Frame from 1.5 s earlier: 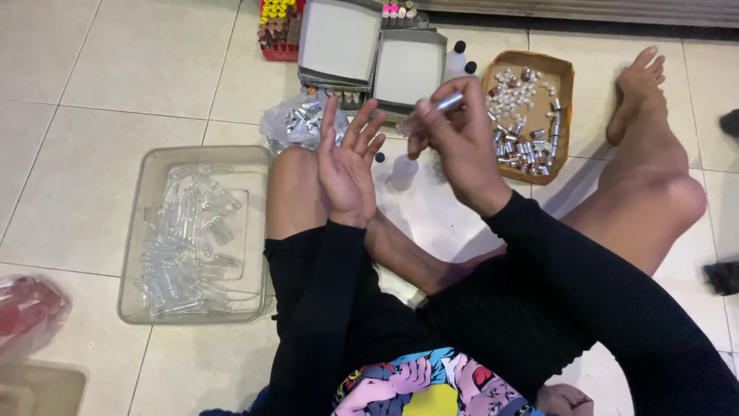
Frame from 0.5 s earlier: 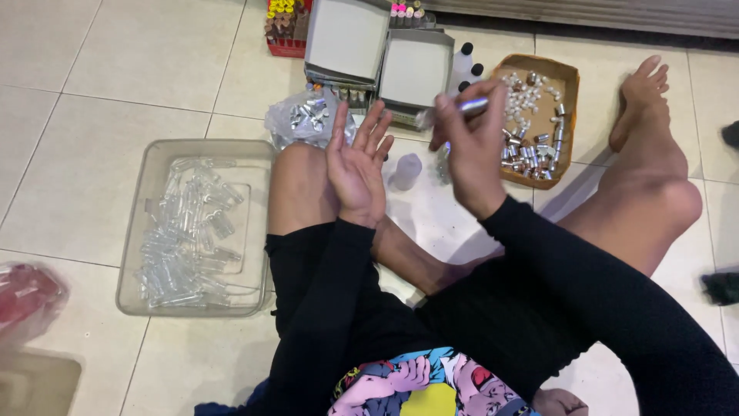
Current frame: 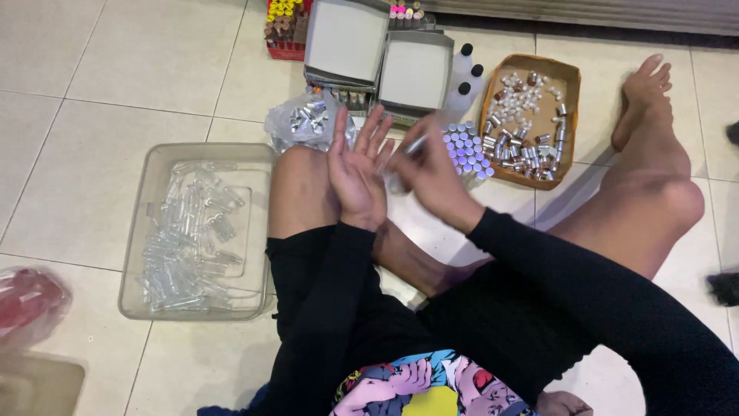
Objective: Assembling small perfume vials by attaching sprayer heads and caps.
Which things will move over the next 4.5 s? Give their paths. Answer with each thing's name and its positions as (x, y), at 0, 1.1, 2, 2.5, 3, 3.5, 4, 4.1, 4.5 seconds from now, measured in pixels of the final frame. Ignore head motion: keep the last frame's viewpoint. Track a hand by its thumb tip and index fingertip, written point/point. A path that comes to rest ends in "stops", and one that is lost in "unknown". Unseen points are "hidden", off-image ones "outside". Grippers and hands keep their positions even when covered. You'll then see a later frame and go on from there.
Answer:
glass perfume vial with silver cap: (404, 158) (405, 133) (418, 112) (441, 103) (438, 107) (387, 180) (382, 180) (400, 136) (383, 161)
left hand: (334, 137)/(341, 106) (327, 133)/(326, 98) (313, 134)/(315, 99) (318, 136)/(318, 102) (319, 138)/(325, 104) (325, 139)/(332, 103) (339, 145)/(341, 108) (324, 139)/(330, 101) (322, 143)/(329, 110)
right hand: (387, 156)/(404, 142) (389, 132)/(402, 116) (418, 95)/(423, 107) (452, 87)/(452, 86) (441, 92)/(446, 92) (376, 176)/(380, 172) (370, 169)/(371, 167) (390, 130)/(394, 134) (375, 153)/(378, 151)

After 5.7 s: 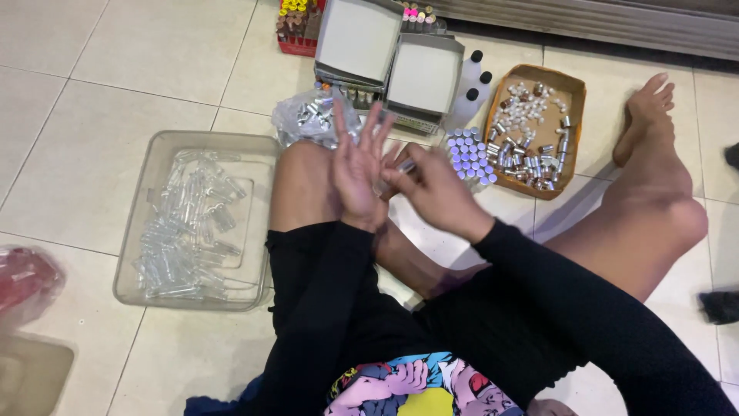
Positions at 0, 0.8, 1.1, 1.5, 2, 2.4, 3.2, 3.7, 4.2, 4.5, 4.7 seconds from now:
glass perfume vial with silver cap: (394, 176) (440, 132) (416, 138) (419, 145) (449, 119) (426, 126) (403, 163) (411, 132) (428, 147) (395, 170) (443, 124)
left hand: (338, 134)/(333, 99) (344, 136)/(331, 103) (328, 131)/(317, 95) (346, 130)/(333, 96) (335, 131)/(321, 97) (337, 131)/(324, 95) (355, 135)/(337, 101) (335, 133)/(317, 99) (339, 133)/(318, 101) (348, 135)/(327, 103) (327, 135)/(305, 106)
right hand: (379, 179)/(391, 175) (430, 123)/(435, 127) (405, 135)/(412, 137) (406, 136)/(412, 144) (442, 108)/(446, 115) (415, 116)/(425, 127) (388, 162)/(393, 161) (392, 119)/(397, 125) (416, 136)/(410, 129) (378, 165)/(380, 153) (433, 109)/(430, 95)

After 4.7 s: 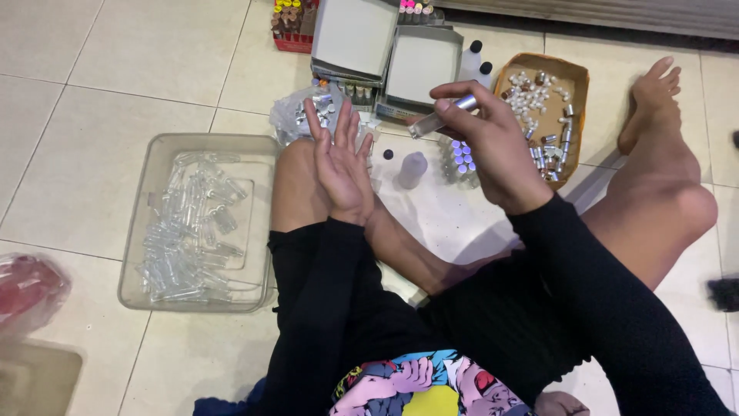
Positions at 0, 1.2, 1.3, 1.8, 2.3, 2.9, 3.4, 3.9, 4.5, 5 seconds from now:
glass perfume vial with silver cap: (442, 117) (401, 126) (439, 98) (451, 101) (435, 126) (384, 167) (394, 153) (427, 134) (398, 164) (404, 163)
left hand: (324, 133)/(302, 103) (321, 134)/(305, 103) (313, 134)/(297, 103) (315, 135)/(301, 105) (320, 136)/(309, 104) (335, 139)/(319, 111) (322, 138)/(317, 109) (329, 136)/(314, 107) (384, 138)/(354, 109) (389, 144)/(368, 112)
right hand: (432, 102)/(429, 88) (386, 118)/(387, 101) (442, 81)/(439, 69) (454, 83)/(453, 76) (428, 114)/(429, 107) (373, 163)/(371, 126) (386, 144)/(385, 114) (426, 122)/(424, 99) (391, 161)/(386, 154) (401, 166)/(404, 173)

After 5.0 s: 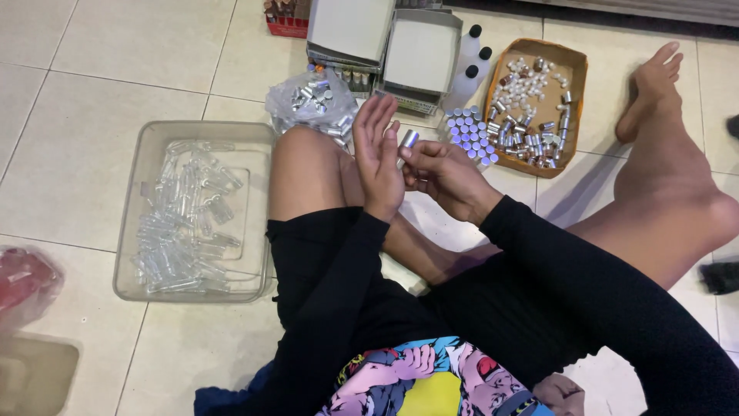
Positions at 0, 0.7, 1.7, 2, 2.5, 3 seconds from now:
glass perfume vial with silver cap: (405, 150) (468, 190) (470, 184) (474, 178) stops
left hand: (390, 130)/(369, 97) (367, 140)/(358, 119) (368, 145)/(360, 124) stops
right hand: (402, 153)/(405, 160) (460, 195)/(463, 186) (461, 209)/(458, 201) (464, 203)/(459, 192) (458, 183)/(471, 188) (461, 183)/(470, 186)

